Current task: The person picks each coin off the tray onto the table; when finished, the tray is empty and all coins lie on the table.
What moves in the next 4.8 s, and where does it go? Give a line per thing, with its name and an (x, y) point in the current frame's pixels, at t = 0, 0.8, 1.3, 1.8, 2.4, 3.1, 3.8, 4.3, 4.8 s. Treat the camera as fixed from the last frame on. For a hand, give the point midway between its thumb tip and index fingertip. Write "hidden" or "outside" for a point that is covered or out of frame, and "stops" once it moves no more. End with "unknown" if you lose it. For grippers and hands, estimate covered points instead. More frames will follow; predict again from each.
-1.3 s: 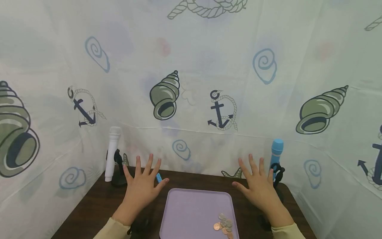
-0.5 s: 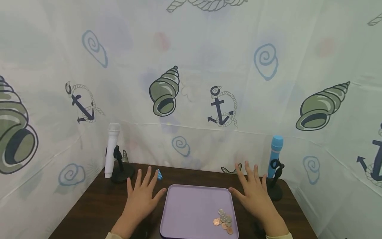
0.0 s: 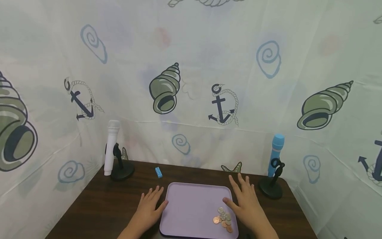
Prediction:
silver coin: hidden hidden hidden hidden (219, 212) (224, 199) (245, 194) (243, 199) (242, 199)
right hand: (220, 186) (212, 195) (217, 211) (215, 210) (214, 215) (219, 199) (241, 194) (239, 199) (239, 198)

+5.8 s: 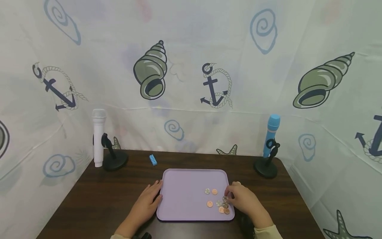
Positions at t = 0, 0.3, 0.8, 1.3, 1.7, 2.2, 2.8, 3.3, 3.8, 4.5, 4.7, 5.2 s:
silver coin: (226, 199) (225, 199) (225, 198) (226, 193) (235, 185) (250, 181) (249, 180) (247, 183) (244, 185) stops
right hand: (221, 198) (221, 198) (220, 199) (222, 193) (232, 185) (245, 180) (245, 181) (243, 181) (241, 183) (241, 183) (242, 181) (242, 178)

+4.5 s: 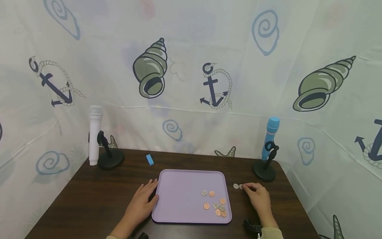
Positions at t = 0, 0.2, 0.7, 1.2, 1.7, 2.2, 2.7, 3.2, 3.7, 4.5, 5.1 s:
silver coin: (222, 208) (222, 208) (222, 208) (222, 208) (222, 208) (222, 208) (219, 209) (219, 200) (220, 191) (252, 183) (248, 187)
right hand: (239, 185) (240, 184) (240, 180) (219, 200) (217, 203) (217, 207) (213, 210) (213, 211) (218, 193) (248, 181) (244, 185)

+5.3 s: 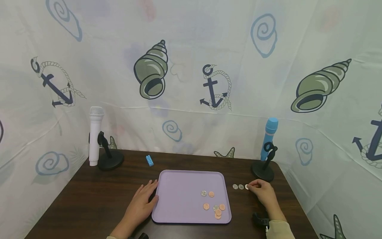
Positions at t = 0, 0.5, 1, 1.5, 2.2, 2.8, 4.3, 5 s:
copper coin: (222, 207) (222, 207) (222, 207) (222, 207) (222, 207) (222, 207) (255, 188) (254, 188)
right hand: (243, 186) (246, 181) (234, 192) (222, 205) (219, 207) (217, 206) (251, 187) (249, 188)

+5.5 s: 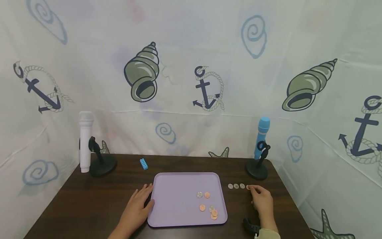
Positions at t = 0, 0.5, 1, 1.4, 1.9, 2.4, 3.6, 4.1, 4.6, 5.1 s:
copper coin: (215, 213) (215, 213) (215, 213) (215, 213) (215, 213) (215, 211) (257, 183) (253, 185) stops
right hand: (244, 186) (245, 186) (248, 185) (226, 189) (210, 208) (210, 210) (252, 181) (250, 183) stops

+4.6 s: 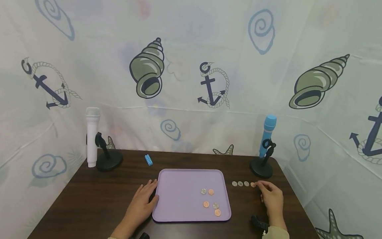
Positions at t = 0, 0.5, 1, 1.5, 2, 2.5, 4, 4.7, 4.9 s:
silver coin: (216, 206) (216, 206) (216, 206) (216, 206) (216, 206) (216, 206) (218, 190) (237, 187) (237, 186)
right hand: (252, 182) (254, 182) (255, 185) (255, 185) (262, 181) (237, 181) (213, 191) (231, 184) (231, 184)

